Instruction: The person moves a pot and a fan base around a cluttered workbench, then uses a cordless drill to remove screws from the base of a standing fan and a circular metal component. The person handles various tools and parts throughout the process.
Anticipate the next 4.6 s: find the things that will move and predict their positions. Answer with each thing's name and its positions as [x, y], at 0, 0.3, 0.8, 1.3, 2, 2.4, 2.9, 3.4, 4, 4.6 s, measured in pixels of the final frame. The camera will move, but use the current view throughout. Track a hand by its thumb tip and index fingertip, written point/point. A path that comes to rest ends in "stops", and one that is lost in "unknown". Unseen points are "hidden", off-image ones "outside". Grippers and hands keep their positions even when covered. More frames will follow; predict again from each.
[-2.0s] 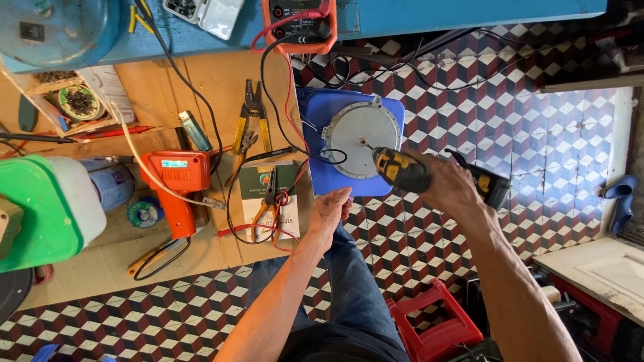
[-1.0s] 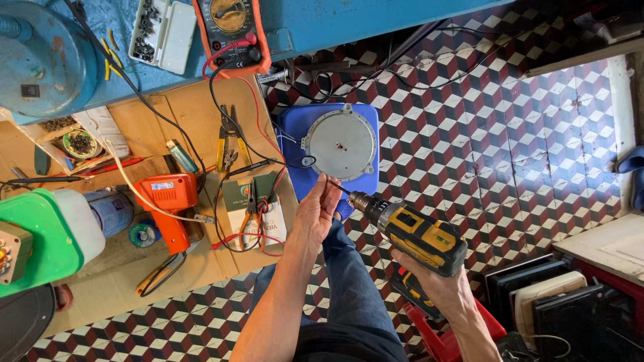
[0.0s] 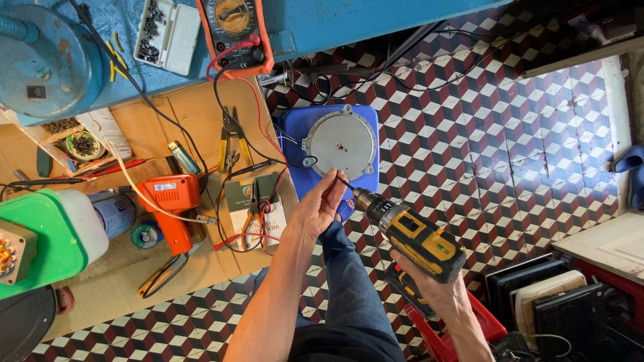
yellow and black cordless drill: [419, 244] [398, 224] [381, 185] [375, 177] [374, 176] [375, 173] [375, 175] [377, 174] [378, 136] [374, 141]
left hand: [331, 171]/[335, 173] [344, 154]/[348, 157] [346, 145]/[349, 140] [343, 143]/[341, 140] [344, 145]/[342, 142] [346, 144]/[346, 140] [348, 140]/[346, 137] [349, 140]/[347, 137] [344, 175]/[338, 171] [322, 189]/[319, 182]
right hand: [404, 263]/[399, 252] [388, 242]/[397, 228] [380, 201]/[389, 173] [375, 192]/[382, 168] [375, 191]/[381, 167] [373, 189]/[380, 166] [374, 191]/[382, 166] [374, 187]/[384, 164] [373, 152]/[379, 155] [367, 157]/[369, 146]

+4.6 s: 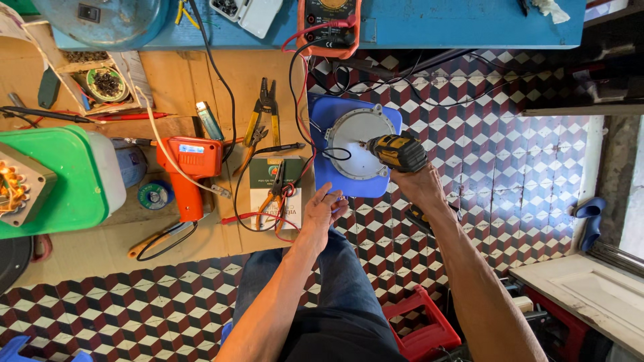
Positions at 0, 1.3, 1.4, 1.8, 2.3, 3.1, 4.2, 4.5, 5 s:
yellow and black cordless drill: [401, 156] [416, 183] [409, 207] [395, 281] [364, 270] [363, 149] [357, 149] stops
left hand: [337, 193]/[331, 185] [240, 255]/[254, 249] [236, 260]/[252, 251] [227, 295]/[240, 283] [164, 326]/[179, 318] [261, 300]/[264, 296] outside/[80, 322] outside outside/[22, 354]
right hand: [391, 170]/[393, 159] [402, 200]/[403, 180] [392, 216]/[392, 197] [379, 263]/[374, 241] [355, 251]/[354, 238] [357, 152]/[351, 149] outside [100, 350]/[118, 310] [74, 318]/[94, 275]

